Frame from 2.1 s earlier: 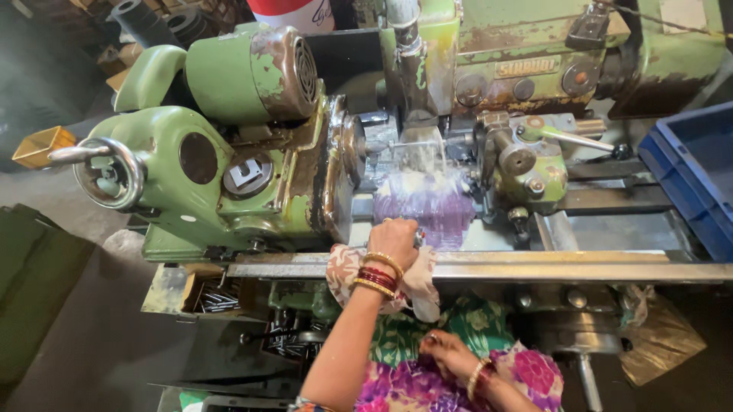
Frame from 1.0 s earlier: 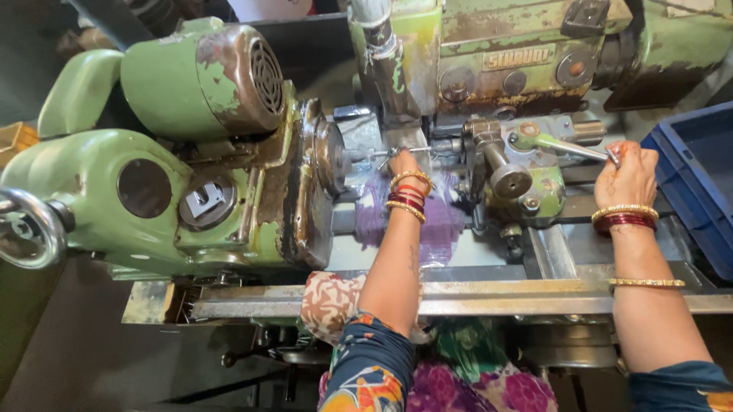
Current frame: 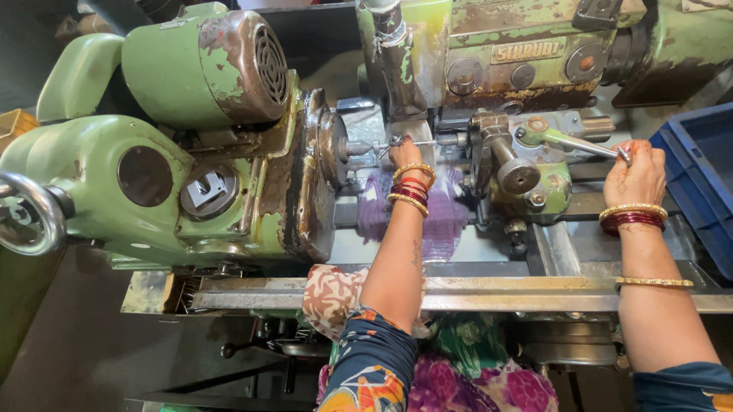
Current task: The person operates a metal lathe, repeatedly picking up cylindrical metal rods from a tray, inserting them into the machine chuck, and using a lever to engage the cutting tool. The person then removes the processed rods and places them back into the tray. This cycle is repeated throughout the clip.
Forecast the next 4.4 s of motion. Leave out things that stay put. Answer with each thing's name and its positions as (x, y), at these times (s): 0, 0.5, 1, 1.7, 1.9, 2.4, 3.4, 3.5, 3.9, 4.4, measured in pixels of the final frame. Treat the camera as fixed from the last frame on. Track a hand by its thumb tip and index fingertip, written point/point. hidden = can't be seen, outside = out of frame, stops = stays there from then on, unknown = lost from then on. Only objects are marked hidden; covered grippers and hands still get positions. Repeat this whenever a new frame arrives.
steel lever with black knob: (578, 143) (581, 142) (580, 146) (572, 148) (571, 151) (588, 149) (588, 166) stops
slim steel rod: hidden hidden hidden hidden hidden (422, 169) (410, 148) (406, 153) stops
slim steel rod: (412, 143) (412, 143) (412, 143) (411, 146) (412, 153) (419, 154) hidden hidden hidden (185, 388)
small metal lathe dog clamp: (396, 141) (397, 139) (398, 139) (381, 138) hidden hidden (384, 150) (377, 155) stops
small metal lathe dog clamp: (380, 149) (380, 149) (380, 149) (383, 145) (384, 144) (390, 149) hidden hidden hidden (188, 372)
left hand: (405, 137)/(409, 140) (405, 135)/(409, 140) (407, 134)/(411, 139) (387, 133)/(395, 136) (389, 135)/(396, 143) (394, 138)/(402, 139) (396, 146)/(399, 149) (413, 161)/(413, 164) (443, 208)/(429, 192) (201, 369)/(185, 374)
right hand: (626, 158)/(622, 157) (627, 157)/(622, 158) (628, 161)/(622, 164) (610, 169)/(617, 173) (608, 177)/(615, 172) (632, 164)/(637, 163) (641, 283)/(643, 271) (622, 305)/(625, 296) (626, 340)/(632, 334) (454, 409)/(454, 388)

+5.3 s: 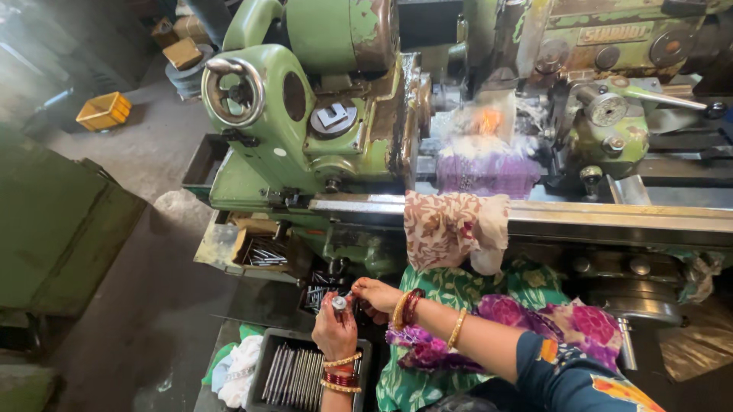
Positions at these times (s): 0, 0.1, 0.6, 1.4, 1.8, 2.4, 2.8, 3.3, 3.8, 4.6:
slim steel rod: (339, 312) (339, 314) (366, 293) (325, 362) hidden hidden hidden hidden hidden hidden
slim steel rod: hidden hidden hidden hidden outside outside (309, 314) (335, 328) (369, 324) (330, 334)
small metal lathe dog clamp: (340, 302) (340, 304) (369, 284) (399, 263) (396, 259) (402, 271) (377, 274) (384, 273) (360, 286) (361, 316)
left hand: (347, 298)/(333, 291) (348, 302)/(334, 294) (373, 286)/(358, 279) (328, 362)/(329, 355) outside outside (305, 322)/(300, 310) (322, 302)/(319, 287) (363, 292)/(356, 279) (376, 303)/(357, 309)
right hand: (352, 289)/(354, 296) (351, 294)/(355, 301) (389, 282)/(385, 289) (407, 261)/(411, 265) (405, 259)/(408, 264) (404, 266)/(403, 271) (381, 269)/(383, 278) (387, 264)/(388, 275) (376, 285)/(376, 293) (372, 299)/(390, 322)

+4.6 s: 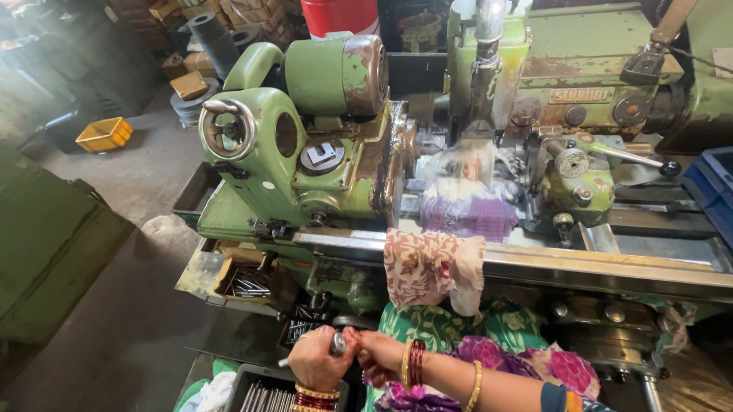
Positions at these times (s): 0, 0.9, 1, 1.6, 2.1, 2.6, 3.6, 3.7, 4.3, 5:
steel lever with black knob: (628, 157) (628, 157) (628, 157) (628, 157) (628, 157) (641, 121) stops
slim steel rod: (307, 355) (303, 367) (302, 362) (316, 308) (461, 157) hidden hidden hidden (495, 141) (498, 139)
small metal lathe dog clamp: (339, 342) (311, 364) (309, 358) (340, 294) (467, 154) (470, 140) (473, 125) (473, 123) stops
left hand: (354, 330)/(336, 333) (323, 344)/(308, 364) (318, 343)/(306, 360) (348, 277)/(335, 295) (500, 141)/(469, 160) (483, 132)/(487, 136) (483, 121)/(483, 127) stops
right hand: (352, 329)/(367, 353) (518, 324)/(515, 330) (539, 320)/(534, 327) (564, 304)/(559, 304) (714, 156)/(720, 156) (683, 138)/(686, 125) (678, 125)/(673, 122) stops

